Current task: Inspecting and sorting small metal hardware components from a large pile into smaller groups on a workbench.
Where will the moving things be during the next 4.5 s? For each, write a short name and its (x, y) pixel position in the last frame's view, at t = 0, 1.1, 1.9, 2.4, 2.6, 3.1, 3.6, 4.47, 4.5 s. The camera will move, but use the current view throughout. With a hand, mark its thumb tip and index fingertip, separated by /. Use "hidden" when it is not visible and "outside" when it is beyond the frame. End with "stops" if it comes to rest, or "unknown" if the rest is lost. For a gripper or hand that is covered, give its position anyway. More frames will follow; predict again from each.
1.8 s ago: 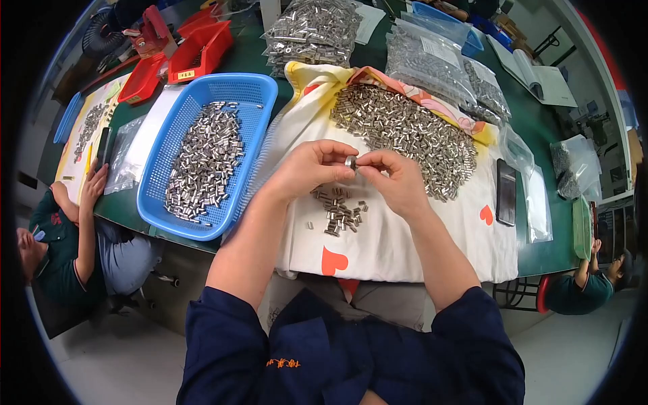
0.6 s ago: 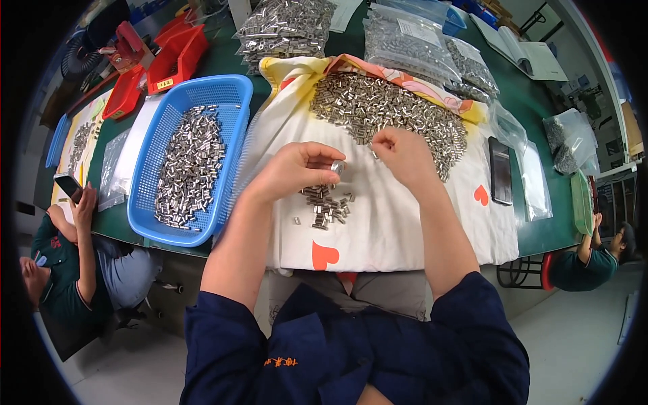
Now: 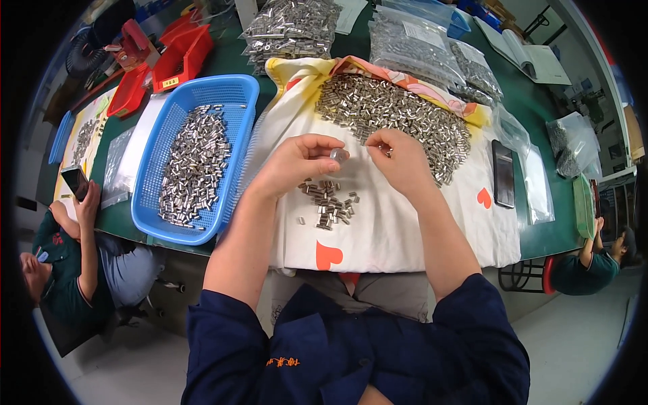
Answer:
round metal ring gauge: (339, 155) (342, 165) (343, 165) (343, 160) (346, 156) (345, 160) (344, 163) (322, 122) (324, 125)
handful of small metal sleeves: (330, 205) (330, 205) (330, 205) (330, 205) (330, 205) (330, 205) (330, 205) (325, 217) (326, 219)
left hand: (334, 168)/(341, 146) (343, 176)/(346, 159) (343, 179)/(348, 162) (342, 169)/(348, 153) (341, 165)/(348, 148) (344, 172)/(351, 153) (343, 175)/(349, 157) (319, 128)/(321, 113) (324, 129)/(324, 115)
right hand: (372, 150)/(372, 147) (372, 146)/(374, 140) (371, 157)/(372, 154) (351, 167)/(354, 160) (358, 164)/(360, 155) (353, 168)/(355, 160) (356, 166)/(358, 159) (319, 209)/(309, 193) (322, 213)/(312, 196)

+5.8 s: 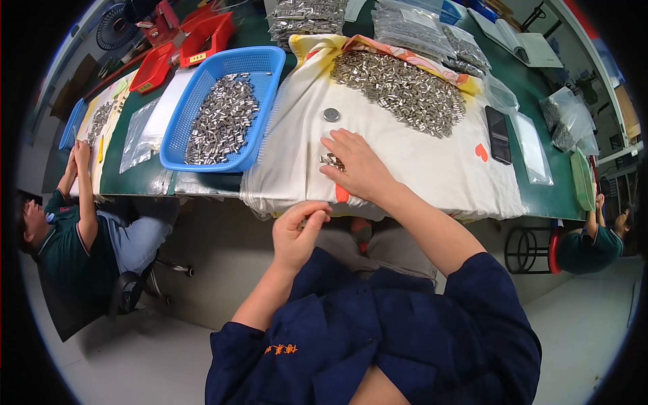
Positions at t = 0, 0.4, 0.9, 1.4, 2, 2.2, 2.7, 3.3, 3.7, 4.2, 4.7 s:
handful of small metal sleeves: (332, 162) (336, 171) (342, 166) (350, 176) (355, 207) (354, 209) (353, 215) (337, 237) (260, 138) hidden hidden
left hand: (321, 213)/(325, 206) (334, 208)/(344, 204) (338, 205)/(350, 206) (355, 193)/(376, 197) (353, 193)/(368, 191) (350, 199)/(367, 201) (348, 194)/(369, 194) (334, 217)/(341, 221) (251, 107)/(257, 111) (196, 74)/(205, 78) (282, 88)/(286, 75)
right hand: (327, 168)/(327, 137) (325, 176)/(324, 164) (337, 166)/(338, 151) (342, 174)/(343, 168) (347, 201)/(346, 193) (344, 219)/(341, 211) (351, 162)/(348, 155) (358, 235)/(354, 225) (406, 198)/(403, 191) (436, 182)/(431, 176) (406, 129)/(404, 125)

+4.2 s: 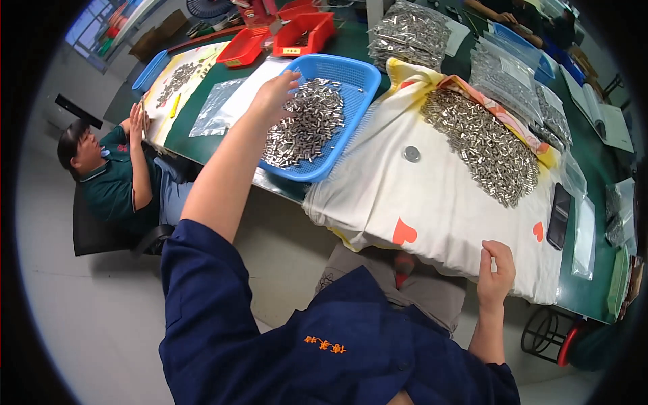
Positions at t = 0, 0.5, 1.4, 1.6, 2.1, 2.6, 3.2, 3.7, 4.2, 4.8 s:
round metal ring gauge: (411, 154) (411, 154) (399, 155) (401, 158) (427, 139) (435, 149) (433, 172) (435, 182) (436, 176) (437, 162)
small metal sleeve: hidden hidden hidden hidden (478, 170) (444, 147) (440, 169) (435, 185) (430, 201) (430, 201)
small metal sleeve: hidden hidden hidden hidden hidden hidden hidden hidden (468, 167) (442, 161)
left hand: (289, 70)/(297, 75) (374, 114)/(380, 101) (399, 165)/(405, 153) (401, 168)/(403, 156) (424, 139)/(430, 127) (432, 150)/(440, 140) (430, 171)/(441, 165) (431, 181)/(442, 176) (432, 176)/(442, 170) (433, 164)/(439, 156)
right hand: (488, 252)/(486, 245) (479, 191)/(478, 187) (459, 173)/(455, 168) (456, 170)/(455, 171) (469, 168)/(470, 165) (445, 155)/(444, 150) (442, 173)/(442, 169) (464, 160)/(464, 158) (461, 161)/(462, 159) (446, 165)/(447, 162)

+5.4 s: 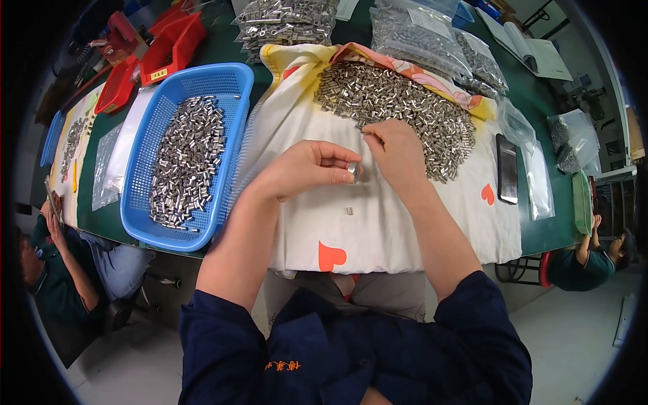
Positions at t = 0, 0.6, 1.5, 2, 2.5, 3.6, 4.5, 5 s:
round metal ring gauge: (354, 170) (345, 152) (349, 157) (356, 174) (349, 159) (344, 149) (350, 165) (345, 158)
small metal sleeve: (352, 184) (353, 214) stops
small metal sleeve: hidden (351, 153) (355, 154) (336, 204) stops
small metal sleeve: hidden hidden hidden hidden hidden (354, 149) (339, 193) (339, 193)
left hand: (349, 177)/(357, 162) (340, 156)/(346, 141) (345, 167)/(351, 151) (352, 182)/(360, 166) (346, 169)/(354, 152) (341, 154)/(345, 138) (348, 173)/(355, 157) (342, 165)/(349, 150)
right hand: (369, 139)/(370, 134) (361, 155)/(355, 149) (359, 159)/(361, 151) (370, 137)/(367, 130) (362, 142)/(362, 139) (358, 155)/(359, 152) (375, 135)/(374, 130) (367, 146)/(364, 145)

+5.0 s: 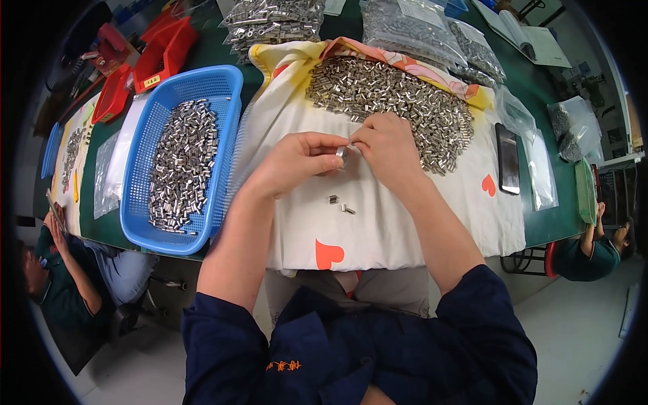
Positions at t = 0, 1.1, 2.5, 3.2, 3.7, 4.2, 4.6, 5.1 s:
round metal ring gauge: (341, 155) (338, 144) (343, 159) (316, 148) (319, 158) (324, 172) (327, 173) (321, 148)
small metal sleeve: (351, 147) (344, 144) (318, 197) hidden hidden hidden hidden hidden
left hand: (338, 162)/(345, 146) (333, 146)/(337, 131) (339, 167)/(347, 150) (312, 148)/(318, 133) (315, 161)/(323, 143) (317, 178)/(329, 159) (321, 180)/(331, 162) (317, 151)/(323, 133)
right hand: (363, 141)/(360, 141) (353, 155)/(352, 148) (364, 137)/(364, 136) (336, 154)/(340, 152) (335, 164)/(335, 155) (364, 139)/(359, 140) (366, 140)/(365, 139) (339, 153)/(337, 145)

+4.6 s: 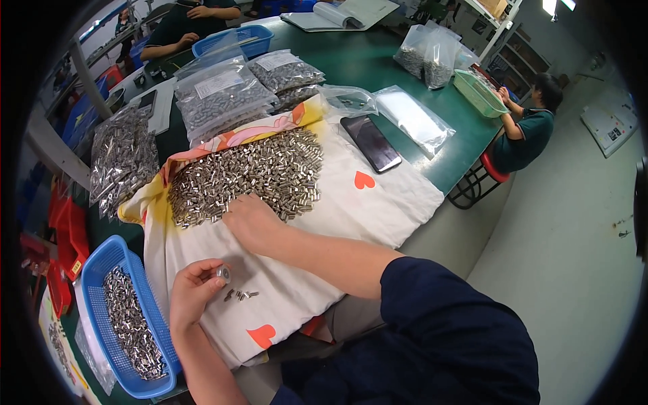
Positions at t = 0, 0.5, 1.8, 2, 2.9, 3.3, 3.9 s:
round metal ring gauge: (223, 274) (206, 259) (221, 260) (220, 257) (216, 255) (226, 262) (225, 257)
left hand: (222, 283)/(221, 263) (204, 264)/(201, 246) (218, 264)/(218, 250) (217, 261)/(216, 246) (215, 259)/(213, 243) (225, 269)/(223, 251) (226, 264)/(225, 247)
right hand: (236, 226)/(236, 225) (215, 258)/(212, 252) (244, 219)/(246, 215) (245, 222)/(247, 219) (225, 253)/(223, 247) (250, 215)/(251, 210) (258, 224)/(257, 223)

